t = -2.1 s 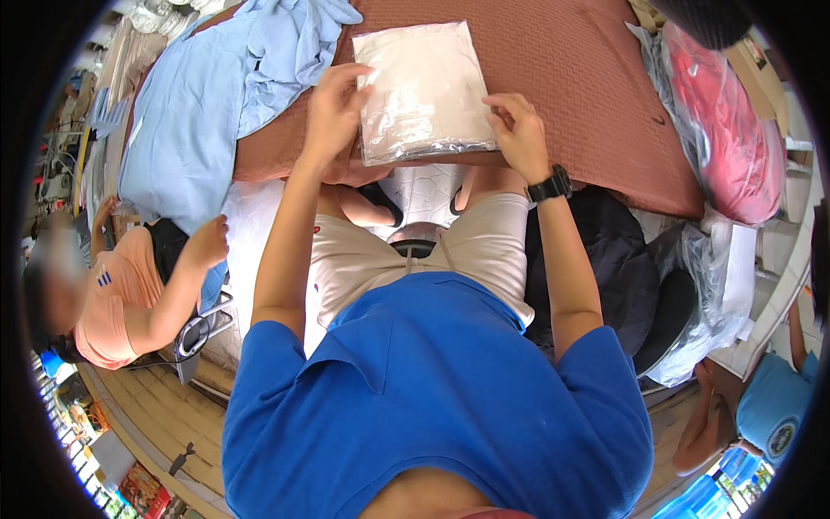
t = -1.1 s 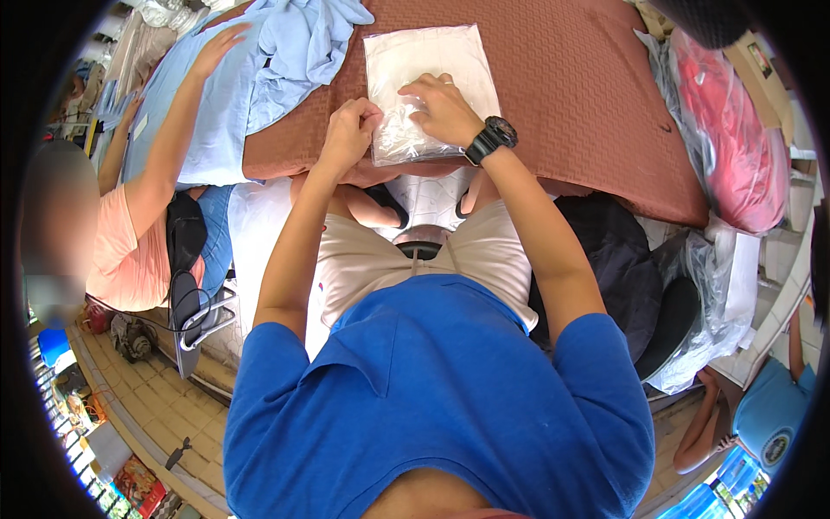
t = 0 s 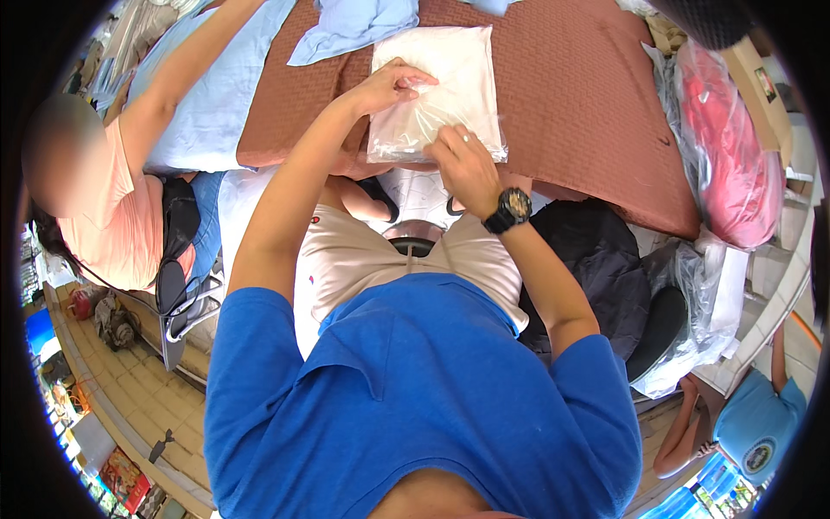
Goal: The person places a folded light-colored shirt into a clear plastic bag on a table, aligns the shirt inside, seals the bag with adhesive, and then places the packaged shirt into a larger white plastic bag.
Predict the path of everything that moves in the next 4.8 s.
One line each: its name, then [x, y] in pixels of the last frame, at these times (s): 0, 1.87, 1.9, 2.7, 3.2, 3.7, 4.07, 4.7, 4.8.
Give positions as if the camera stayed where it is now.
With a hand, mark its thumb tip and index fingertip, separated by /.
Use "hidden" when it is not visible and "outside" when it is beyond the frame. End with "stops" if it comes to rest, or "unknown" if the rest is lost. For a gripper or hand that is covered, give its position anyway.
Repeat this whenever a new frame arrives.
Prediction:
folded cream shirt in clear plastic bag: [434, 93] [490, 89] [490, 91] [489, 90] [492, 90] [486, 87] stops
left hand: [413, 97]/[438, 81] [495, 183]/[498, 167] [484, 194]/[485, 177] [437, 201]/[461, 166] [453, 185]/[455, 180] [413, 127]/[415, 117] [421, 124]/[423, 119] [424, 117]/[413, 113] [425, 117]/[413, 113]
right hand: [438, 159]/[434, 153] [470, 156]/[441, 151] [459, 171]/[430, 168] [452, 215]/[456, 187] [446, 169]/[452, 140] [431, 151]/[443, 122] [424, 156]/[437, 125] [434, 176]/[451, 140] [436, 168]/[456, 135]

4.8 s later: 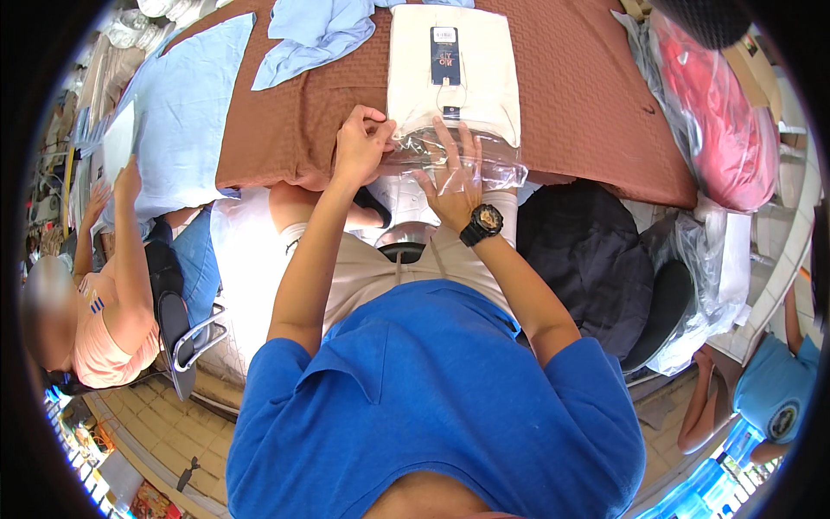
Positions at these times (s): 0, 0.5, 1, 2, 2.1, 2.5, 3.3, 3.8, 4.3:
right hand: [413, 172]/[429, 136] [411, 176]/[427, 133] [395, 171]/[402, 130] [414, 167]/[428, 128] [413, 173]/[425, 134] [402, 164]/[416, 124] [402, 172]/[415, 131] [405, 261]/[405, 239] [458, 174]/[466, 143]

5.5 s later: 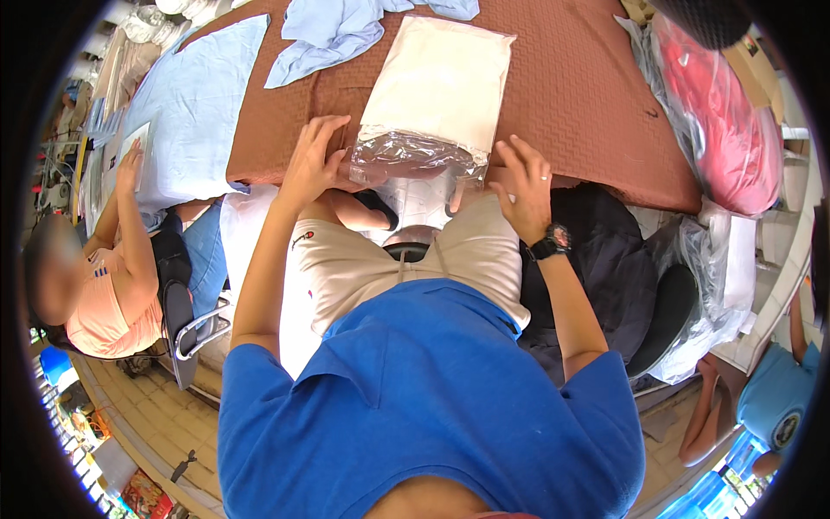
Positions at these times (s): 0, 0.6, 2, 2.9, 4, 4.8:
left hand: [340, 147]/[344, 119] [378, 166]/[384, 156] [392, 121]/[383, 132] [387, 119]/[373, 119] [392, 92]/[396, 85] [382, 106]/[388, 93]
right hand: [501, 181]/[502, 143] [501, 172]/[496, 160] [510, 134]/[515, 140] [435, 132]/[435, 102] [434, 134]/[434, 104] [409, 118]/[412, 104]

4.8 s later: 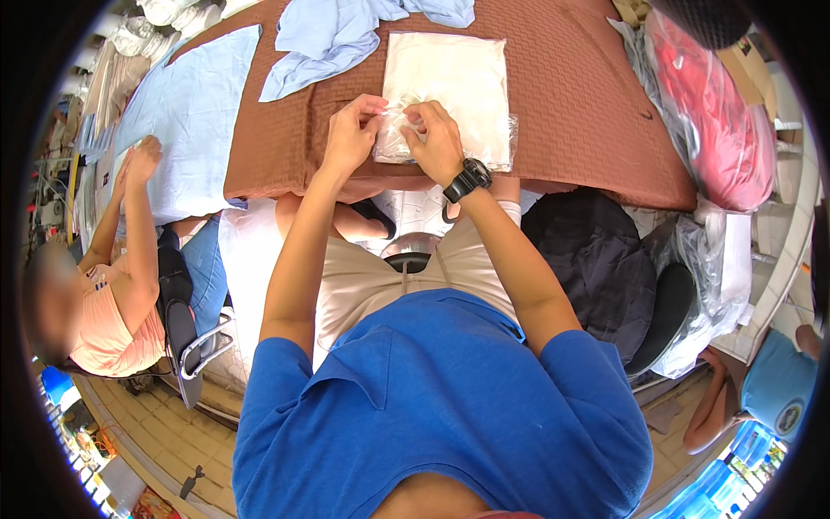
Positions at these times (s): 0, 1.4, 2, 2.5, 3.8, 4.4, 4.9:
left hand: [378, 118]/[384, 105] [393, 120]/[381, 102] [382, 105]/[380, 103] [376, 114]/[372, 112] [376, 144]/[380, 150] [379, 139]/[372, 134] [425, 143]/[423, 109]
right hand: [407, 130]/[409, 116] [501, 121]/[510, 119] [503, 122]/[509, 123] [504, 131]/[512, 130] [500, 145]/[500, 153] [504, 145]/[518, 130] [445, 142]/[451, 111]

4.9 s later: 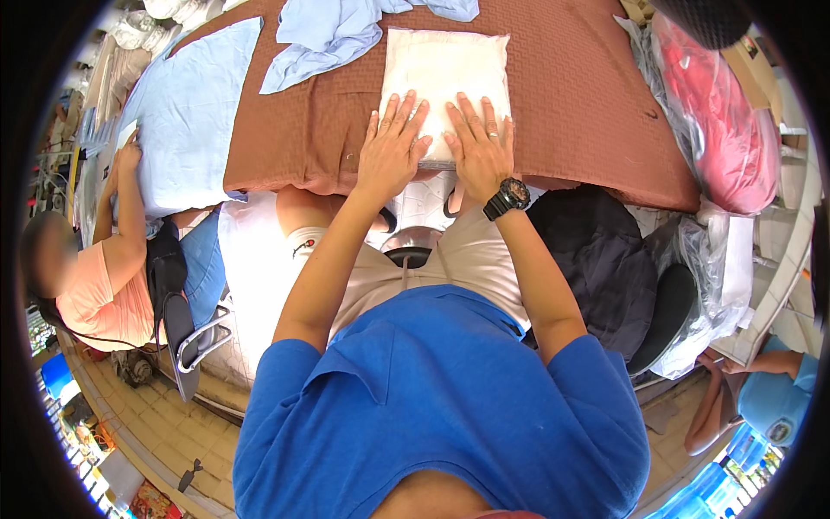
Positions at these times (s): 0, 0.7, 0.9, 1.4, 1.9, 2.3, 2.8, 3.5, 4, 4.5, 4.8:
folded cream shirt in clear plastic bag: [445, 100] [449, 97] [446, 99] [448, 98] [446, 99] [447, 100] [442, 102] [445, 102] [444, 103] [444, 64] [430, 61]
left hand: [427, 137]/[426, 103] [446, 87]/[445, 58] stops
right hand: [447, 137]/[454, 106] [456, 73]/[464, 46] [448, 72]/[450, 47] [452, 73]/[453, 51] [451, 74]/[453, 52] [451, 75]/[452, 52] [455, 61]/[465, 39] [534, 143]/[540, 125] [506, 177]/[506, 160] [535, 82]/[535, 69] outside

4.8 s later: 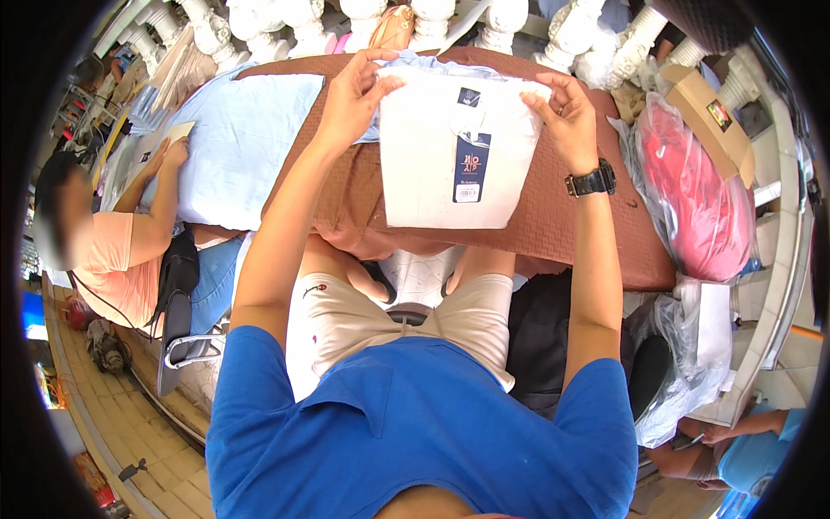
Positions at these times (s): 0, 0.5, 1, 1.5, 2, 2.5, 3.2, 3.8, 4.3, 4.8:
folded cream shirt in clear plastic bag: [456, 149] [457, 135] [452, 147] [427, 217] [325, 278] [341, 275] [344, 269] [303, 296] [276, 332] [276, 384]
large white plastic bag: [246, 272] [246, 272] [246, 272] [246, 272] [246, 272] [277, 349] [281, 338] [298, 350] [295, 357] [269, 355]
left hand: [401, 79]/[397, 58] [405, 98]/[403, 80] [412, 143]/[413, 137] [398, 229]/[409, 226] [300, 317]/[298, 291] [324, 349]/[315, 331] [248, 344]/[239, 329] [288, 340]/[273, 335] [266, 376]/[256, 381] [237, 388]/[229, 383]
right hand: [525, 96]/[535, 77] [521, 115]/[530, 93] [500, 142]/[498, 133] [475, 175]/[474, 182] [359, 292]/[350, 272] [375, 273]/[365, 255] [364, 266]/[358, 249] [320, 291]/[312, 277] [287, 337]/[279, 327] [309, 386]/[296, 381]

